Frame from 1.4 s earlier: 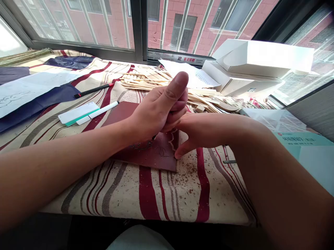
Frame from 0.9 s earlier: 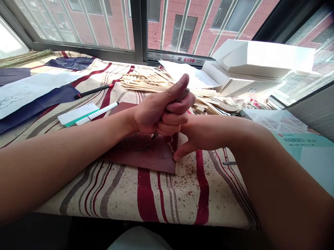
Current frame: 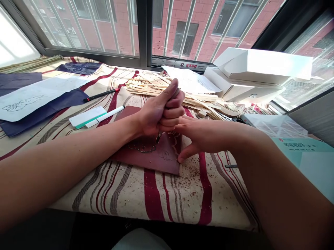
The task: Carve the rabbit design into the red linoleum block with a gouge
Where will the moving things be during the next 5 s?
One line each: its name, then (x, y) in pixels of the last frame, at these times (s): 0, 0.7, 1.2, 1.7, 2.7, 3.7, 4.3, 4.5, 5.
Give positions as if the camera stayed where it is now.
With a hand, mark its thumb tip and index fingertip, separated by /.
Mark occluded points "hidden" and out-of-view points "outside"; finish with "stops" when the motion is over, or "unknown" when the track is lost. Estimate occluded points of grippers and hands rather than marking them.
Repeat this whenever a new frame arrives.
wooden-handled carving gouge: (164, 120) (160, 118) (170, 125) (166, 121) (174, 108) (170, 123) (165, 117) (164, 116) hidden
left hand: (180, 76)/(168, 105) (181, 83)/(159, 106) (191, 99)/(177, 118) (170, 90)/(172, 105) (244, 78)/(164, 104) (207, 88)/(168, 117) (212, 90)/(186, 120) (200, 65)/(168, 103) (221, 95)/(177, 126)
right hand: (177, 161)/(162, 135) (176, 161)/(159, 131) (177, 160)/(163, 139) (176, 160)/(159, 131) (176, 160)/(160, 133) (179, 150)/(162, 134) (182, 162)/(165, 145) (178, 171)/(160, 132) (170, 181)/(160, 150)

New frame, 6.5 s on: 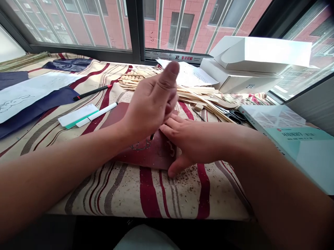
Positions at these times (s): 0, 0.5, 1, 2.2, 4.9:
left hand: (197, 52)/(165, 102) (160, 58)/(158, 94) (184, 56)/(163, 105) (151, 69)/(150, 91) (202, 73)/(176, 107)
right hand: (166, 175)/(154, 130) (169, 176)/(155, 120) unknown

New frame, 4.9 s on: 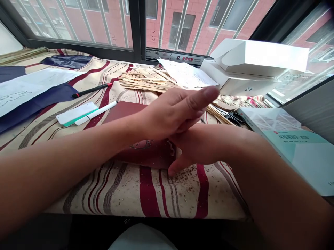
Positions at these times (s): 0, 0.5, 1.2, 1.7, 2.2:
red linoleum block: (139, 138) (139, 138) (139, 138) (153, 129) (154, 130)
wooden-handled carving gouge: hidden (161, 120) (170, 111) (191, 93) (185, 102)
left hand: (204, 75)/(178, 107) (204, 68)/(169, 112) (122, 163)/(139, 125) (148, 158)/(146, 128) (158, 112)/(156, 110)
right hand: (166, 173)/(157, 138) (166, 160)/(159, 139) (154, 108)/(163, 121) (174, 75)/(173, 89) (183, 38)/(175, 84)

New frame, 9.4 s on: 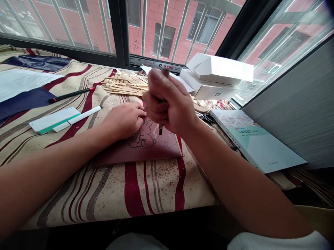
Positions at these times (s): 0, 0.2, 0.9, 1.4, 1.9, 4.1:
wooden-handled carving gouge: (163, 101) (163, 104) (157, 110) (148, 113) (148, 111) (153, 110)
right hand: (139, 60)/(161, 100) (148, 55)/(163, 96) (140, 75)/(157, 99) (121, 93)/(145, 106) (121, 90)/(152, 110) (132, 74)/(154, 106)

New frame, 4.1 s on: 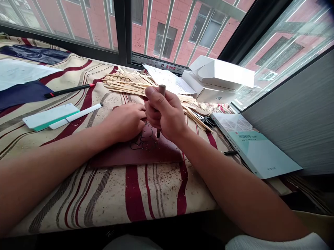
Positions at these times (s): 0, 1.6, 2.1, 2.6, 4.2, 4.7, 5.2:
wooden-handled carving gouge: (160, 111) (168, 106) (162, 112) (163, 109) (148, 112) hidden hidden
right hand: (142, 72)/(160, 107) (150, 79)/(166, 106) (155, 65)/(162, 109) (154, 66)/(163, 105) (126, 83)/(145, 108) unknown

